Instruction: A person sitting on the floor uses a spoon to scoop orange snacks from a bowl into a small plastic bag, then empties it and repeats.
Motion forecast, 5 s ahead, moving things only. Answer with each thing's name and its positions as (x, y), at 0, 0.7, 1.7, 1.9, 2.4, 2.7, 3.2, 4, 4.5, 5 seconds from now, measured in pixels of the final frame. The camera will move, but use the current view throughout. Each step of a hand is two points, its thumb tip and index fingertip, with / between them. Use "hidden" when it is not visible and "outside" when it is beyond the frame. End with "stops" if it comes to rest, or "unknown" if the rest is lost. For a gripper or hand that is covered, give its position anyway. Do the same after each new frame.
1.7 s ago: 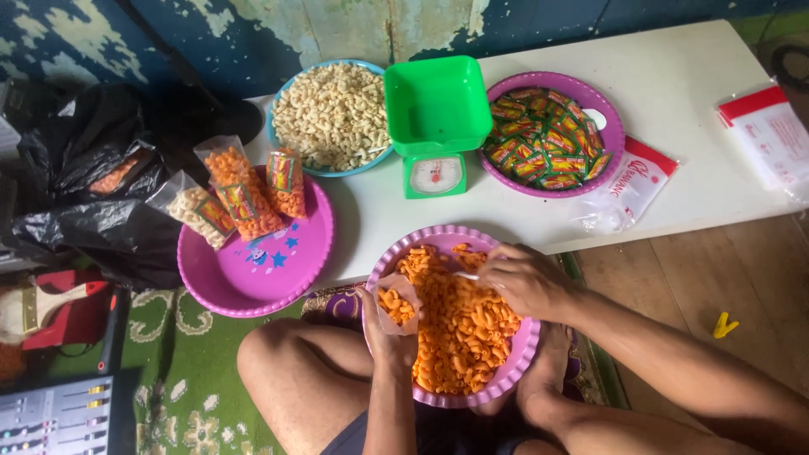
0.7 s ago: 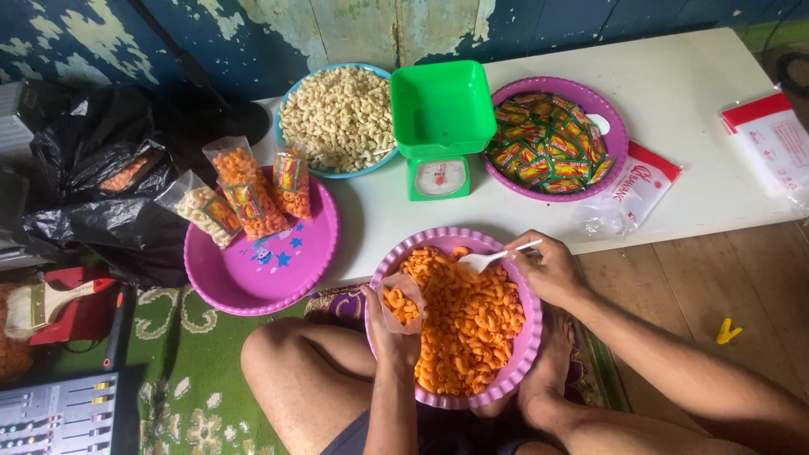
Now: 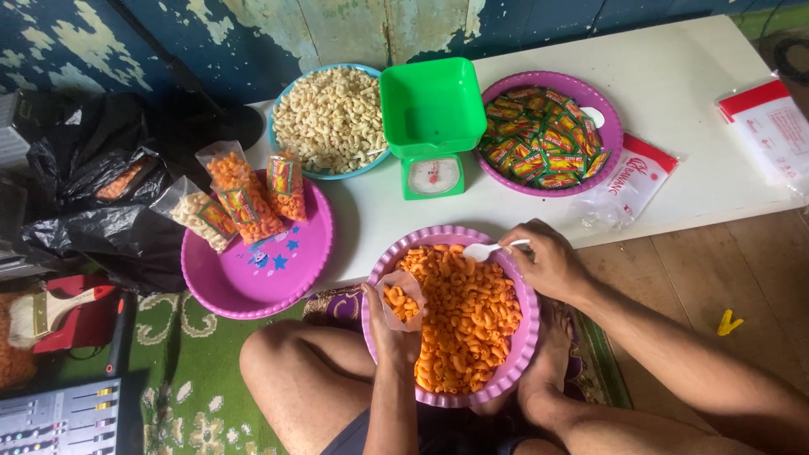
white plastic spoon: (494, 248) (496, 257) (423, 291) (425, 297) (429, 306) (488, 239) (491, 260) (501, 248) (490, 238) (457, 277)
small clear plastic bag of orange snacks: (401, 301) (398, 306) (411, 311) (408, 310) (421, 311) (398, 304) (400, 305) (400, 306) (402, 305) (422, 310)
left hand: (355, 287)/(396, 277) (361, 289)/(389, 275) (371, 295)/(407, 284) (366, 292)/(403, 281) (372, 289)/(419, 276) (353, 295)/(390, 279) (358, 293)/(396, 281) (358, 294)/(397, 280) (352, 299)/(392, 283) (370, 294)/(414, 280)
right hand: (511, 252)/(503, 248) (510, 259)/(505, 253) (450, 291)/(439, 301) (450, 303)/(440, 314) (447, 308)/(443, 320) (504, 240)/(498, 236) (506, 260)/(500, 253) (519, 246)/(515, 238) (513, 228)/(505, 224) (472, 274)/(467, 267)

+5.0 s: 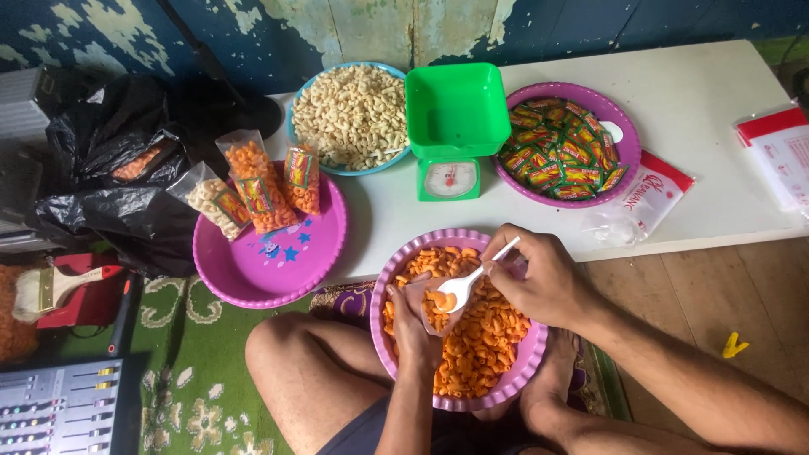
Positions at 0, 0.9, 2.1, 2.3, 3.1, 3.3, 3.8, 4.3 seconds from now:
white plastic spoon: (475, 274) (478, 294) (464, 299) (459, 303) (503, 262) (519, 262) (533, 252) (513, 233)
left hand: (383, 286)/(427, 276) (397, 285)/(443, 277) (398, 286)/(439, 278) (401, 286)/(442, 278) (381, 283)/(421, 272) stops
right hand: (490, 273)/(486, 265) (490, 285)/(484, 288) (476, 302)/(477, 304) (472, 305)/(476, 310) (527, 262)/(505, 262) (532, 261)/(525, 252) (552, 250)/(548, 241) (538, 224)/(532, 215)

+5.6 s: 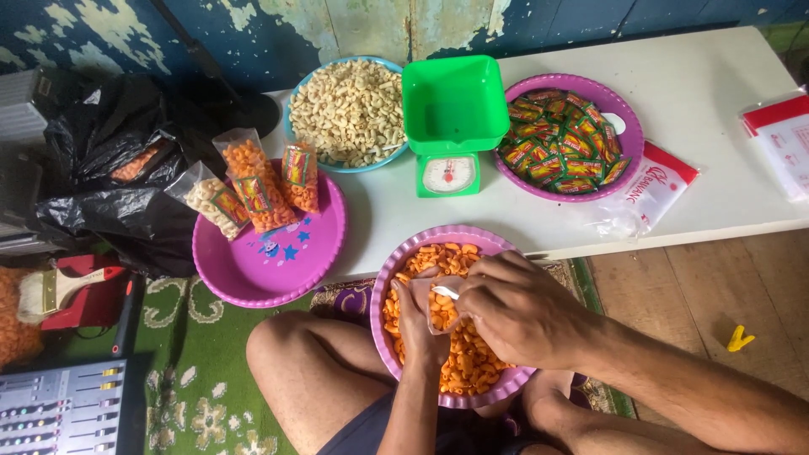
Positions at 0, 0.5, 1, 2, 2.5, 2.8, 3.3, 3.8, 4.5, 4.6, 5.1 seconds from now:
white plastic spoon: (451, 294) (455, 292) (488, 257) (516, 258) (523, 248) (524, 247) (524, 249) (523, 240) (483, 252) (478, 256) (463, 277)
small clear plastic bag of orange snacks: (439, 307) (439, 307) (426, 298) (419, 297) (421, 299) (421, 299) (422, 298) (420, 298) (424, 297) (429, 300) (436, 305)
left hand: (393, 281)/(432, 271) (392, 282)/(432, 272) (374, 279)/(421, 265) (372, 278)/(415, 268) (374, 277)/(415, 267) (375, 278)/(416, 267) (375, 279)/(414, 268) (374, 279)/(414, 267) (376, 277)/(419, 268) (382, 277)/(425, 265) (386, 275)/(430, 265)
right hand: (474, 301)/(469, 312) (478, 298)/(474, 310) (511, 260)/(508, 267) (525, 255)/(516, 253) (542, 246)/(536, 237) (540, 245)/(535, 237) (544, 247)/(539, 239) (544, 236)/(541, 226) (511, 249)/(506, 236) (502, 257)/(496, 246) (487, 279)/(479, 272)

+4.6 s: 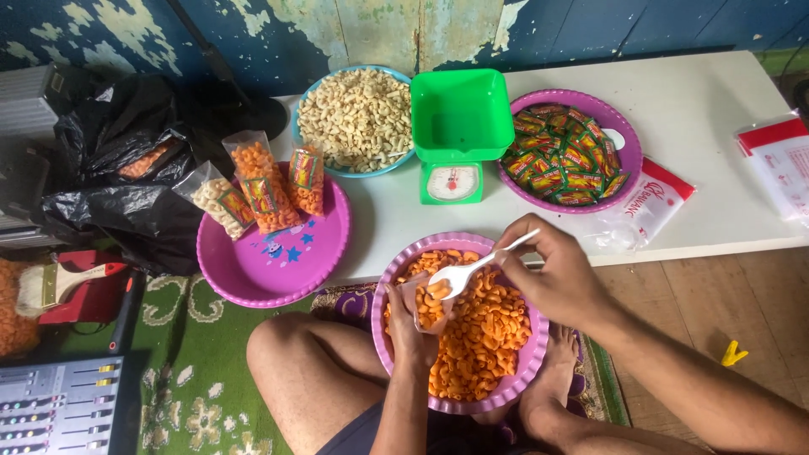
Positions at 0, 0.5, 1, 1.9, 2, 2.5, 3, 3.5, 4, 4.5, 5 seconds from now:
white plastic spoon: (480, 263) (465, 284) (460, 292) (459, 294) (472, 279) (481, 274) (458, 312) (461, 370) (452, 348) (471, 385) (470, 394)
small clear plastic bag of orange snacks: (429, 306) (436, 312) (436, 312) (433, 313) (422, 308) (383, 300) (364, 301) (380, 302) stops
left hand: (382, 282)/(425, 271) (387, 280)/(430, 272) (392, 284)/(436, 276) (388, 286)/(432, 276) (380, 287)/(423, 277) (340, 283)/(384, 267) (324, 294)/(363, 275) (342, 291)/(378, 270) stops
right hand: (504, 265)/(498, 253) (489, 286)/(482, 279) (484, 295)/(481, 298) (479, 297)/(476, 301) (494, 280)/(487, 284) (502, 277)/(487, 272) (485, 329)/(468, 330) (483, 377)/(479, 387) (476, 358)/(463, 353) (490, 382)/(476, 383) (502, 381)/(491, 398)

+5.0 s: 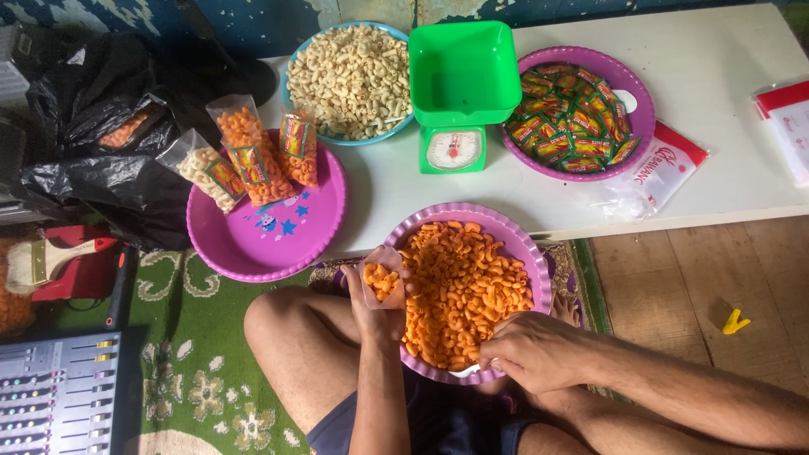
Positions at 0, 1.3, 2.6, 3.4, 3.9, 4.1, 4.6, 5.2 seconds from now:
white plastic spoon: (471, 369) (451, 358) (493, 254) (452, 244) (437, 248) (447, 243) (484, 230) (405, 249)
small clear plastic bag of orange snacks: (382, 279) (387, 277) (457, 296) (462, 294) (466, 294) (471, 290) (523, 291) (520, 278)
left hand: (341, 268)/(380, 248) (345, 255)/(385, 241) (420, 255)/(466, 258) (410, 262)/(447, 253) (428, 260)/(436, 245) (434, 260)/(443, 244) (464, 251)/(467, 226) (415, 252)/(422, 234)
right hand: (504, 356)/(493, 373) (473, 352)/(462, 362) (493, 269)/(482, 259) (485, 280)/(483, 281) (483, 280)/(483, 286) (514, 227)/(498, 255) (508, 244)/(514, 269) (516, 250)/(480, 260)

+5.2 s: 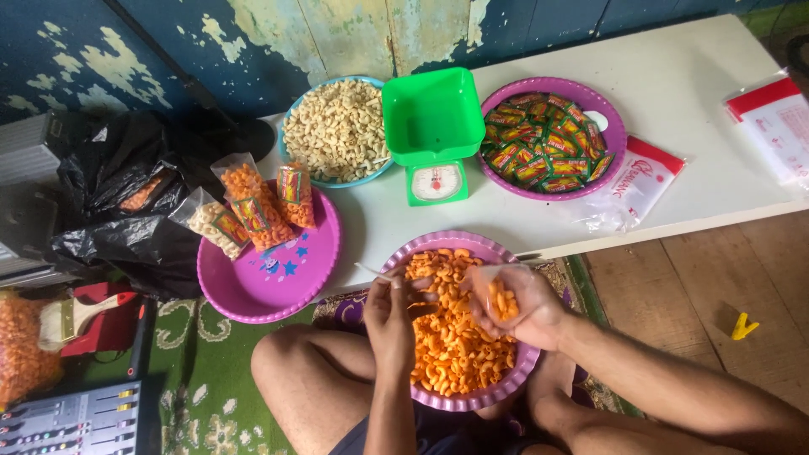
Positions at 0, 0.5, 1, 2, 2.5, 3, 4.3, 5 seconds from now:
white plastic spoon: (386, 278) (373, 294) (384, 314) (371, 335) stops
small clear plastic bag of orange snacks: (502, 297) (506, 294) (500, 298) (477, 289) (456, 285) (447, 279) (448, 281) (451, 291)
left hand: (398, 280)/(405, 262) (373, 294)/(387, 290) (389, 322)/(398, 326) (439, 303)/(444, 295) (459, 306)/(448, 281) (456, 307)/(446, 283) (460, 309)/(446, 272) (458, 307)/(448, 282)
right hand: (494, 270)/(463, 283) (498, 266)/(470, 283) (492, 276)/(466, 293) (500, 241)/(451, 274) (503, 247)/(443, 267) (472, 304)/(459, 271) (474, 306)/(461, 266) (477, 293)/(484, 279)

